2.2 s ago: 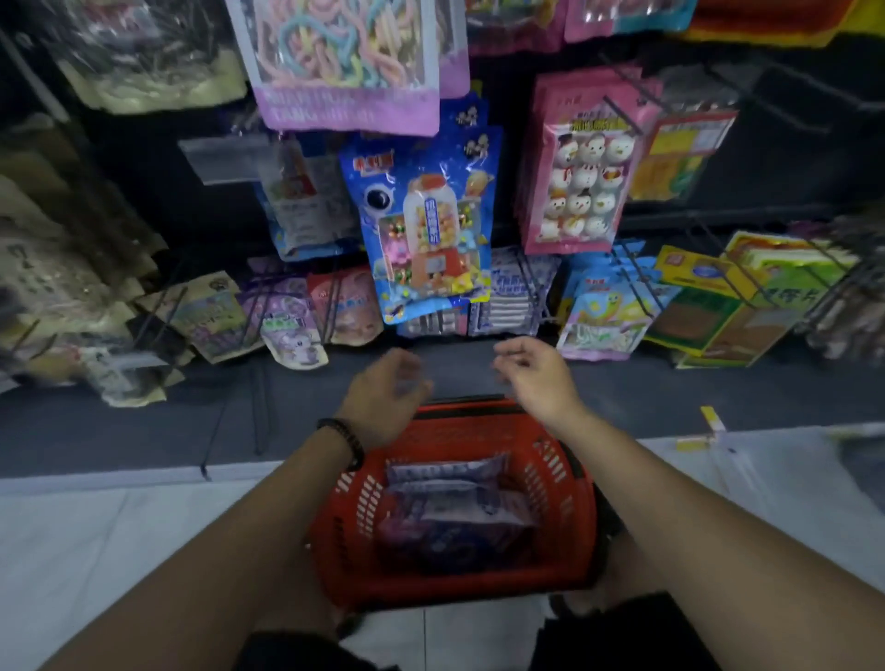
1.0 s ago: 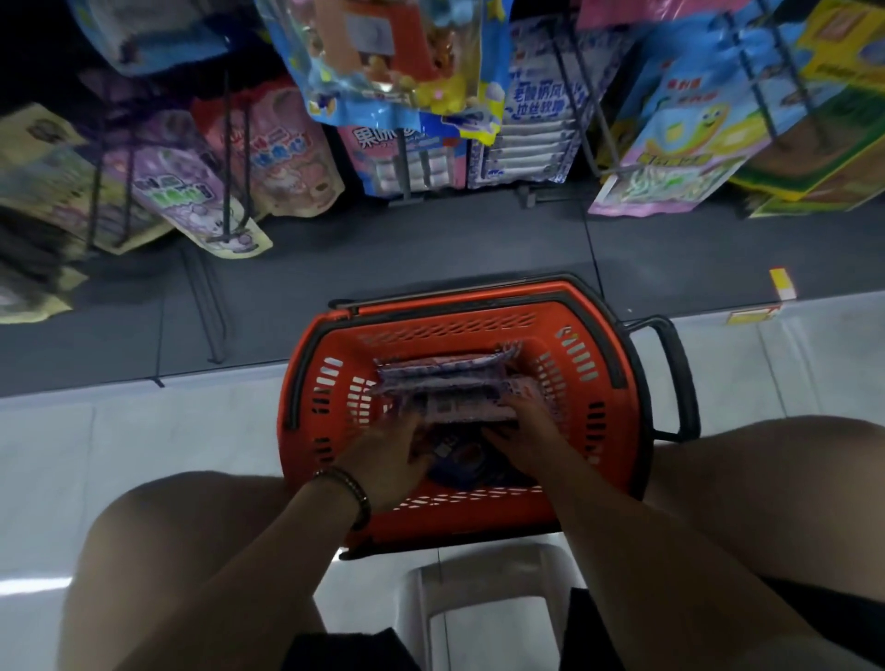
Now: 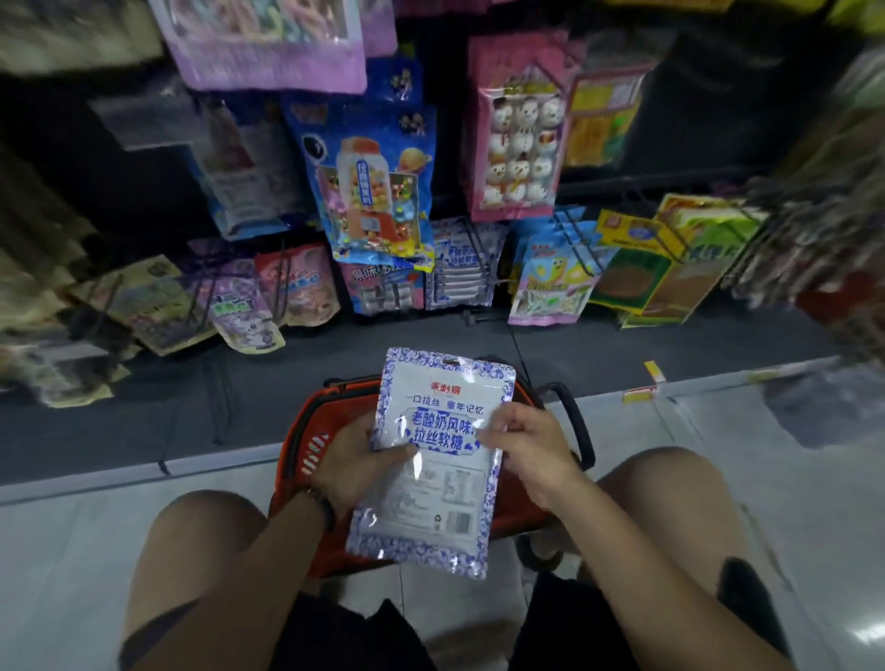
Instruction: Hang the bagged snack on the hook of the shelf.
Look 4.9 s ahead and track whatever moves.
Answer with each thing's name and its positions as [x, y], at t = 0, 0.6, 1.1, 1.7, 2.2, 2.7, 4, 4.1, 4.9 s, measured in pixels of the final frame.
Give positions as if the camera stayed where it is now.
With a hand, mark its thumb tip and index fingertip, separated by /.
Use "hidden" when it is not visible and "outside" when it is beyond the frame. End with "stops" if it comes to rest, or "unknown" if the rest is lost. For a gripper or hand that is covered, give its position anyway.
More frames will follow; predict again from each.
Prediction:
blue-and-white yogurt candy bag: [434, 459] [453, 384] [469, 397] [507, 324] [491, 320] [489, 309] [480, 301] stops
left hand: [412, 449]/[411, 424] [493, 436]/[456, 397] [447, 391]/[446, 369] [464, 333]/[471, 321] [472, 319]/[471, 336] [473, 294]/[474, 310] [394, 433]/[400, 429] [380, 448]/[387, 440] [387, 456]/[384, 452]
right hand: [478, 444]/[494, 437] [467, 445]/[463, 406] [511, 360]/[514, 344] [531, 339]/[535, 327] [521, 306]/[527, 323] [512, 281]/[525, 299] [457, 411]/[469, 426] [459, 426]/[464, 438] [445, 431]/[445, 443]

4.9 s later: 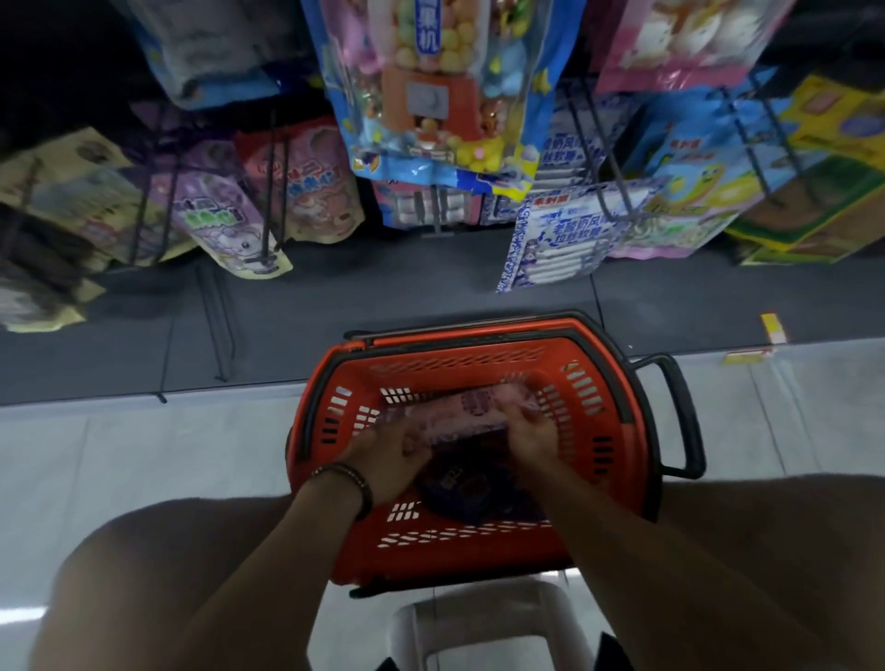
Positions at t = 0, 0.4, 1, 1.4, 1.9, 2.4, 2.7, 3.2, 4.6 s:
blue-and-white yogurt candy bag: [463, 414] [487, 440] [491, 455] [483, 411] [491, 420] [535, 364] [577, 318] [571, 266] [573, 264]
left hand: [429, 450]/[424, 437] [458, 472]/[423, 440] [462, 549]/[437, 515] [551, 548]/[515, 483] [469, 492]/[472, 463] [487, 421]/[481, 418] [517, 345]/[507, 378] [580, 263]/[554, 298] [584, 208]/[530, 272]
right hand: [499, 401]/[497, 414] [534, 436]/[539, 426] [551, 550]/[541, 487] [527, 573]/[491, 507] [590, 463]/[572, 440] [624, 429]/[629, 412] [664, 367]/[677, 331] [647, 275]/[650, 282] [651, 221]/[643, 252]

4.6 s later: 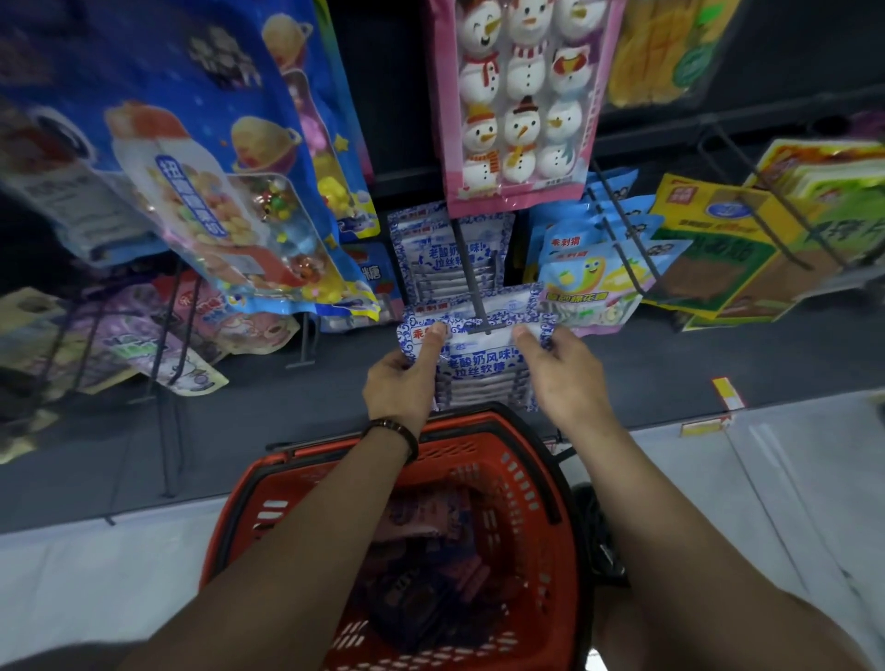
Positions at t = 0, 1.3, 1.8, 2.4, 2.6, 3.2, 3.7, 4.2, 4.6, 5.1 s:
blue-and-white yogurt candy bag: [478, 360] [473, 338] stops
blue-and-white yogurt candy bag: [419, 516] [415, 516] [428, 516] [436, 527] [422, 547] [406, 539] [393, 535] [424, 515] [457, 426] [490, 369]
left hand: [445, 322]/[418, 380] [337, 555]/[332, 558] [349, 566]/[361, 539] [327, 554]/[329, 541] [322, 579]/[318, 540] outside/[322, 663] outside/[345, 637] [327, 615]/[341, 564] [378, 501]/[370, 500] [439, 399]/[444, 385]
right hand: [522, 322]/[529, 349] [441, 530]/[463, 547] [396, 542]/[389, 545] [422, 535]/[435, 533] [405, 570]/[404, 564] outside/[452, 645] outside [447, 538]/[452, 525] [509, 463]/[514, 457] [543, 374]/[547, 385]

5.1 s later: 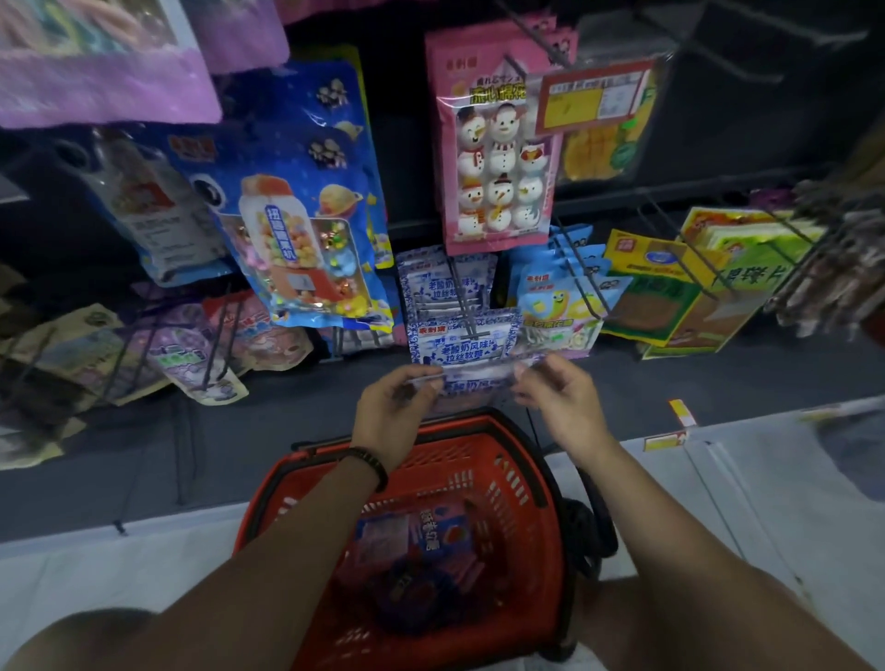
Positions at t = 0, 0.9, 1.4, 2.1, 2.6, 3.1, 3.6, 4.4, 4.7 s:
blue-and-white yogurt candy bag: [477, 378] [469, 368] [467, 362] stops
pink-and-blue fruit candy bag: [412, 537] [412, 537] [412, 537] [412, 537] [416, 536] [419, 534] [436, 528] [349, 505] [325, 473]
left hand: [438, 387]/[442, 377] [448, 334]/[429, 371] [438, 327]/[424, 351] [346, 529]/[350, 533] [339, 542]/[342, 539] [348, 532]/[353, 533] [325, 548]/[324, 534] [284, 587]/[260, 551] [301, 595]/[305, 558]
right hand: [517, 369]/[519, 375] [501, 324]/[514, 346] [501, 349]/[512, 341] [428, 507]/[429, 508] [407, 565]/[420, 563] [431, 527]/[428, 539] [433, 511]/[420, 513] [361, 599]/[353, 565] [277, 656]/[282, 602]

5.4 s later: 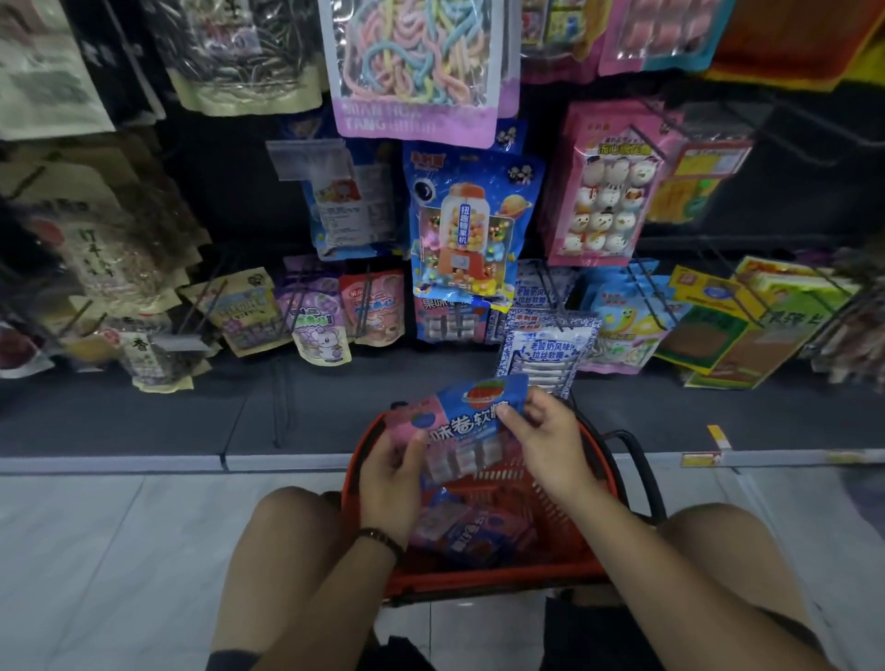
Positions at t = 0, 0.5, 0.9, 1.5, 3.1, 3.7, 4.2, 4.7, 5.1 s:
pink-and-blue fruit candy bag: [459, 430] [461, 363] [458, 366] [459, 347] [458, 331] stops
pink-and-blue fruit candy bag: [463, 530] [463, 530] [463, 530] [463, 530] [479, 505] [477, 501] [538, 452] [475, 460] [508, 438]
left hand: [422, 438]/[428, 438] [429, 360]/[430, 356] [432, 347]/[439, 356] [431, 331]/[438, 339] [464, 498]/[460, 487] [458, 486]/[456, 485] [492, 474]/[471, 405] [460, 477]/[458, 461] [483, 486]/[435, 462]
right hand: [500, 410]/[495, 397] [492, 353]/[492, 356] [490, 341]/[487, 346] [490, 323]/[493, 340] unknown

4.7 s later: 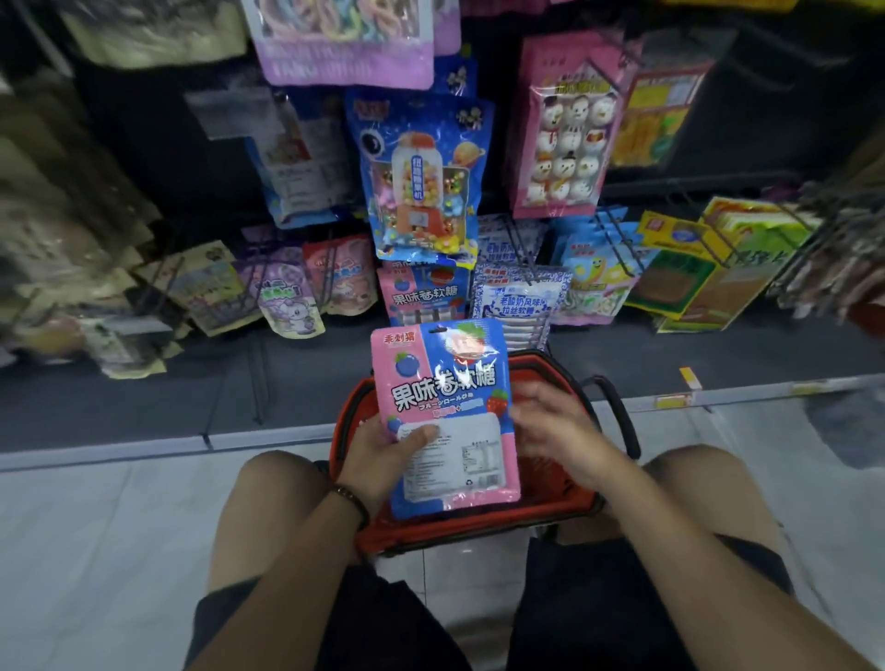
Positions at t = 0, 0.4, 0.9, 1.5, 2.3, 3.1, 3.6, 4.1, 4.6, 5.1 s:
pink-and-blue fruit candy bag: [445, 416] [475, 392] [434, 398] [444, 394] [426, 321] [429, 307] [431, 304] stops
left hand: [431, 434]/[429, 418] [454, 440]/[406, 421] [420, 419]/[424, 410] [418, 406]/[412, 406] [413, 331]/[409, 330] [406, 291]/[413, 295] [403, 271]/[405, 281] [426, 382]/[429, 386] [443, 433]/[444, 436] [430, 443]/[431, 447]
right hand: [509, 416]/[504, 397] [495, 453]/[500, 425] [482, 430]/[504, 385] [486, 401]/[485, 379] [460, 318]/[458, 314] [458, 282]/[456, 293] [454, 307]/[467, 295] [477, 426]/[477, 429] [494, 472]/[505, 474] [476, 462]/[485, 468]

